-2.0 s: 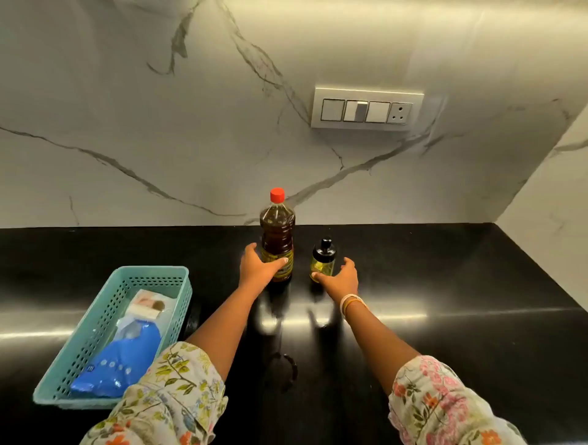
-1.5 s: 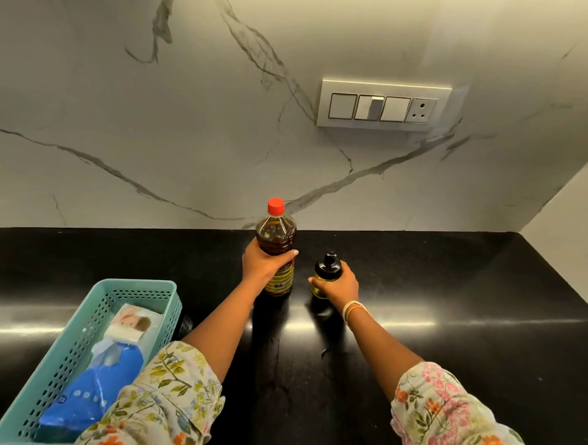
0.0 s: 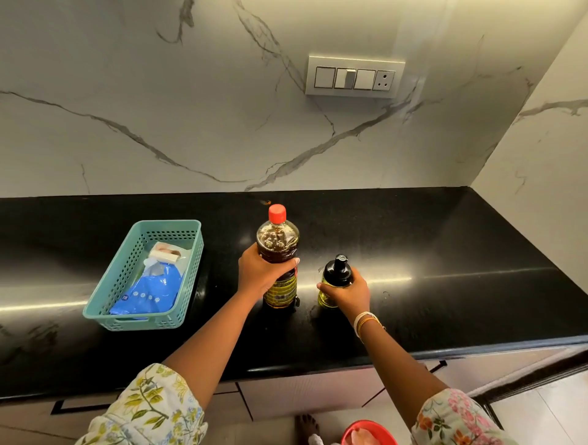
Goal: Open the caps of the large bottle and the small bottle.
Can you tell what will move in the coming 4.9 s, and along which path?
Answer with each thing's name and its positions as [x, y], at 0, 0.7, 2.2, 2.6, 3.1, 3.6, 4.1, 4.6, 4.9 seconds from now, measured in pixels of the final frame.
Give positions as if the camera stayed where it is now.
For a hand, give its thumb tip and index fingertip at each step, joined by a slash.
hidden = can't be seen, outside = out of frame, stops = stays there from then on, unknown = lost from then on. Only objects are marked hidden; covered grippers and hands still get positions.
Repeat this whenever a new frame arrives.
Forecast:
red screw cap: [277, 213] [280, 213] [277, 214] [278, 213] [278, 211] [314, 196] [367, 285] [367, 298] [368, 298]
left hand: [298, 261]/[279, 246] [288, 240]/[261, 212] [291, 235]/[282, 219] [291, 236]/[278, 220] [291, 235]/[279, 220] [293, 234]/[277, 215] [294, 275]/[257, 258] [313, 309]/[310, 308] [337, 294]/[315, 270]
right hand: [317, 285]/[333, 271] [328, 246]/[350, 228] [276, 221]/[262, 202] [273, 222]/[267, 190] [270, 215]/[271, 190] [317, 193]/[315, 188] [365, 289]/[363, 285] [373, 293]/[370, 296] [352, 261]/[354, 259]

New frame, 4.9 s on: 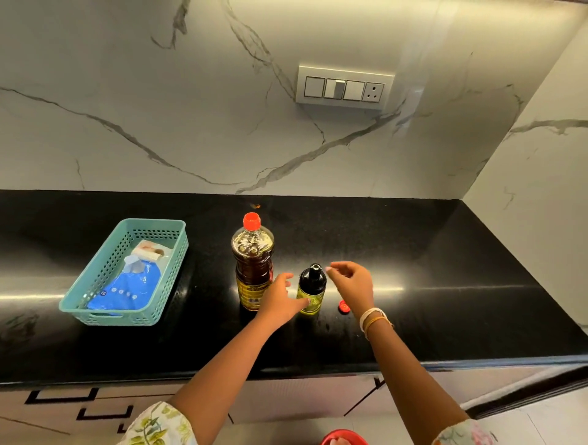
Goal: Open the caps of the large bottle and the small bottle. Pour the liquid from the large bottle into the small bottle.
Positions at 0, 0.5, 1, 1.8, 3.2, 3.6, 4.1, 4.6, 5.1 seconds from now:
large plastic oil bottle: [254, 267] [254, 267] [254, 267] [254, 267] [255, 270] [277, 295] [348, 300] [374, 299] [370, 292]
black spout cap: [314, 273] [314, 272] [349, 262] [349, 286] [348, 291] stops
left hand: [310, 301]/[292, 276] [325, 294]/[313, 274] [324, 290]/[309, 268] [325, 292]/[304, 263] [221, 244]/[229, 239] [243, 248]/[250, 246] [292, 274]/[295, 263] [321, 287]/[306, 259] [322, 289]/[311, 265]
right hand: [326, 269]/[329, 267] [311, 270]/[316, 263] [350, 271]/[349, 267] [353, 293]/[360, 277] [232, 267]/[256, 241] [255, 277]/[286, 255] [324, 284]/[345, 256] [342, 299]/[354, 263] [349, 308]/[352, 270]

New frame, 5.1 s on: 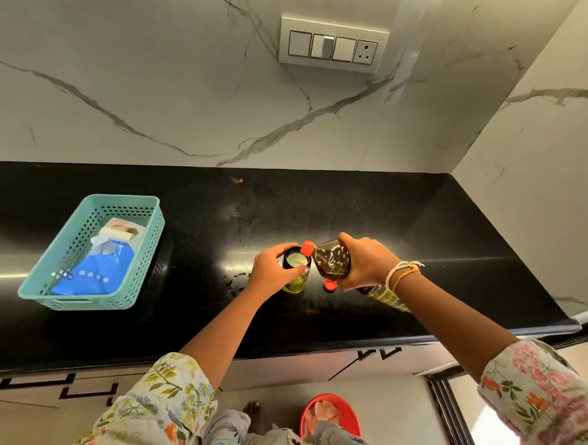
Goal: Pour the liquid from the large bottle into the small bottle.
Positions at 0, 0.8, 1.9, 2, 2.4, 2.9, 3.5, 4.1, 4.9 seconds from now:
large plastic oil bottle: [356, 271] [376, 248] [378, 234] [376, 232] [370, 223] [371, 220] [382, 252] [361, 281] [334, 269]
left hand: [306, 269]/[295, 244] [308, 269]/[298, 246] [307, 270]/[295, 245] [307, 269]/[295, 245] [307, 269]/[296, 246] [307, 269]/[295, 246] [307, 271]/[295, 245] [306, 270]/[293, 245] [296, 254]/[282, 232]
right hand: [334, 288]/[338, 249] [340, 276]/[328, 230] [343, 266]/[326, 226] [343, 265]/[325, 227] [339, 261]/[325, 230] [335, 257]/[326, 228] [348, 277]/[334, 236] [330, 288]/[342, 247] [310, 257]/[334, 219]

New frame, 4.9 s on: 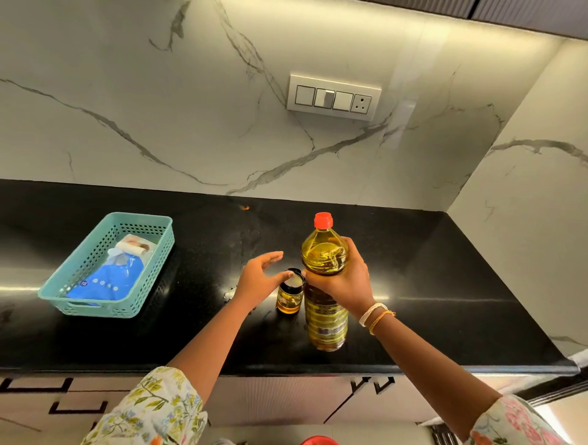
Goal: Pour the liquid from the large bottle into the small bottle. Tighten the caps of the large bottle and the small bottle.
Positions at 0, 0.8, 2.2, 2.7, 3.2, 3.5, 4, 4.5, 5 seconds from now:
large plastic oil bottle: [325, 288] [240, 262] stops
red screw cap: [324, 308] [324, 308] [324, 308] [324, 308] [324, 308] [324, 308] [324, 308] [321, 305] [309, 238]
black spout cap: [324, 292] [324, 292] [330, 288] [324, 273] [292, 273] stops
left hand: [292, 273]/[281, 253] [221, 275]/[229, 261] [309, 292]/[281, 262] [304, 293]/[286, 270] [303, 293]/[290, 275] [303, 294]/[290, 275] [300, 302]/[283, 275] [296, 297]/[278, 274] [280, 255]/[276, 241]
right hand: [302, 273]/[325, 240] [216, 256]/[246, 225] [332, 288]/[342, 280] [322, 276]/[326, 271] [291, 278]/[291, 269] [290, 280]/[292, 270] [313, 264]/[313, 264] [316, 308]/[320, 299] [305, 242]/[304, 234]

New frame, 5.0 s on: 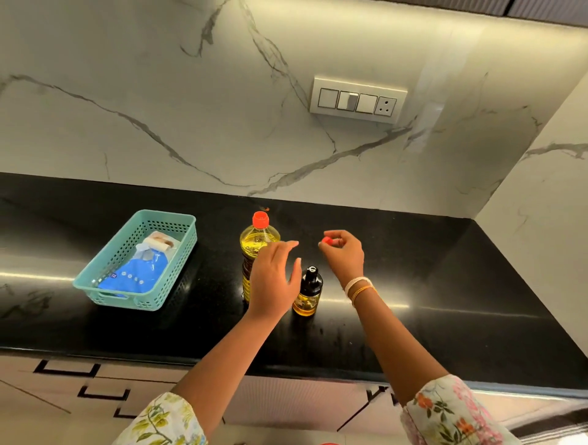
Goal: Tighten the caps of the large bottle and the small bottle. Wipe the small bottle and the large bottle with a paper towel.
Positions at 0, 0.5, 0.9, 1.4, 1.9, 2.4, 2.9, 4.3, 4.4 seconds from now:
red screw cap: [328, 241] [260, 214] [259, 215] stops
left hand: [298, 256]/[295, 242] [274, 228]/[258, 209] [273, 226]/[268, 231] [273, 228]/[265, 232] [274, 227]/[267, 223] [271, 229]/[264, 225] [271, 229]/[264, 222] [189, 249]/[189, 239] [164, 254]/[164, 244]
right hand: [323, 245]/[323, 236] [259, 215]/[263, 210] [260, 221]/[253, 206] [247, 212]/[266, 213] [261, 221]/[253, 204] [258, 224]/[256, 206] [254, 220]/[251, 206] [223, 222]/[222, 207] [198, 232]/[192, 220]

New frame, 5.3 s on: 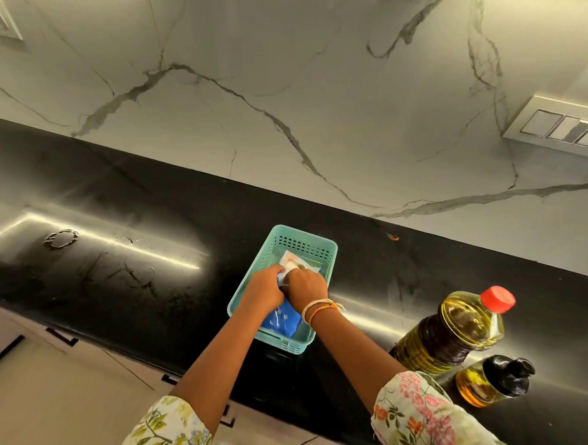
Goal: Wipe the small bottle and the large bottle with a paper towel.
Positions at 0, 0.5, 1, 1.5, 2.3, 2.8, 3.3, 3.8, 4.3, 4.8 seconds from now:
small glass oil bottle: [481, 384] [481, 384] [481, 384] [481, 384] [481, 384] [481, 384] [486, 382] [494, 382] [587, 368] [574, 337]
black spout cap: [514, 372] [514, 372] [514, 372] [514, 372] [514, 372] [514, 372] [496, 362] [506, 358] outside [587, 286]
white paper towel: [286, 274] [283, 279] [312, 263] [376, 326] outside [553, 444] [560, 429] [550, 426] outside outside
left hand: [278, 289]/[283, 267] [279, 285]/[283, 269] [302, 270]/[300, 255] [370, 302]/[369, 301] [527, 424]/[515, 422] [533, 408]/[510, 406] [523, 405]/[482, 362] [529, 401]/[504, 368] outside [571, 301]/outside
right hand: [287, 281]/[290, 281] [291, 276]/[290, 282] [328, 258]/[319, 254] [395, 310]/[375, 310] outside outside [568, 420]/[572, 430] [561, 421]/[551, 406] outside outside

